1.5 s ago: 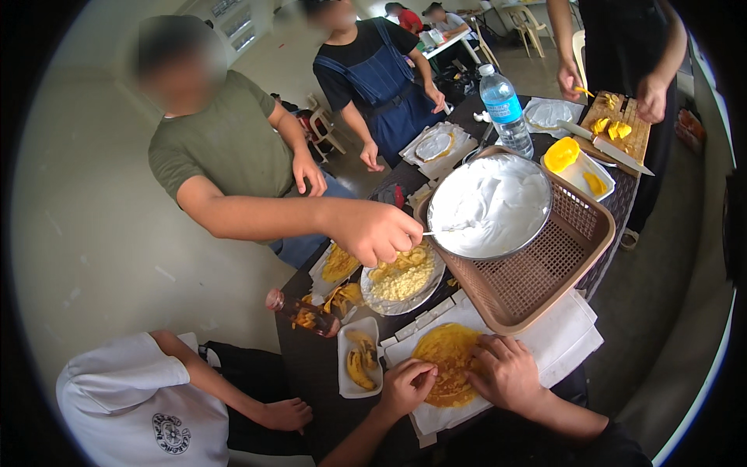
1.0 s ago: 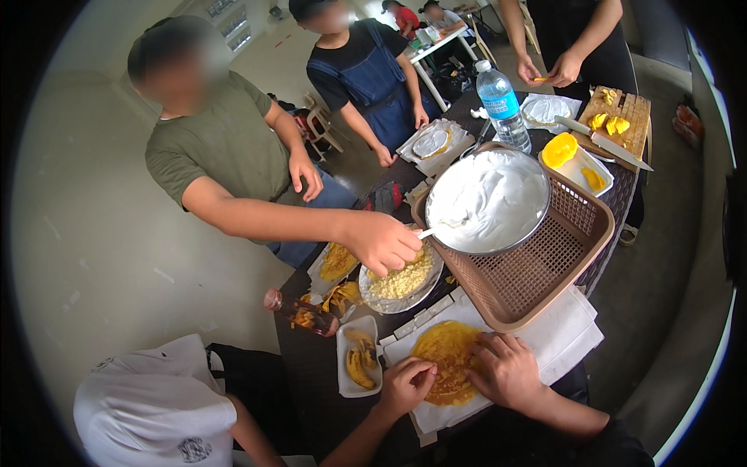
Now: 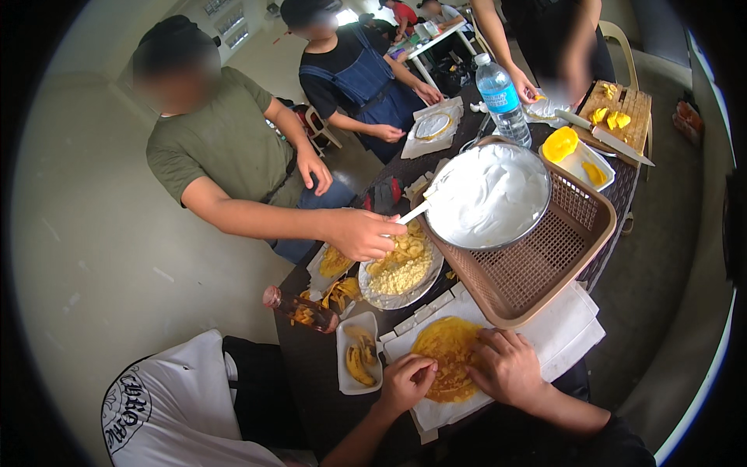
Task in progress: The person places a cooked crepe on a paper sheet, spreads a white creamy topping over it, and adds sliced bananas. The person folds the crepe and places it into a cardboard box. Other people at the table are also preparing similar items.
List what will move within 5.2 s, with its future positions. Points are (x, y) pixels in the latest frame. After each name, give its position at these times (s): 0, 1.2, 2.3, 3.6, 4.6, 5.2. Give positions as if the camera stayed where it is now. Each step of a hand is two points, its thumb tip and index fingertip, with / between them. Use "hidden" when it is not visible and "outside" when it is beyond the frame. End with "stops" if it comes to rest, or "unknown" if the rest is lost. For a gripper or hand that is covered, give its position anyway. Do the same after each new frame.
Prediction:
right hand: (470, 372)/(477, 350) (470, 372)/(479, 352) (473, 372)/(479, 352) (475, 372)/(478, 350) (487, 366)/(485, 346) (488, 366)/(487, 344)

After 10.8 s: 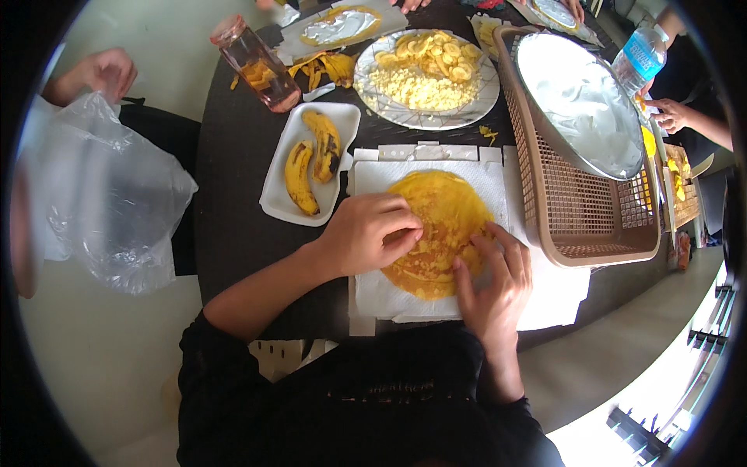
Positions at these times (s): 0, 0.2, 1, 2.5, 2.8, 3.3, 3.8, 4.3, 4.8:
left hand: (414, 234)/(414, 228) (411, 234)/(411, 229) (400, 229)/(411, 216) (397, 228)/(408, 218) (396, 228)/(405, 219) (396, 229)/(404, 220) (400, 230)/(407, 221) stops
right hand: (461, 262)/(477, 238) (458, 263)/(475, 240) (447, 267)/(473, 233) (444, 264)/(465, 234) stops

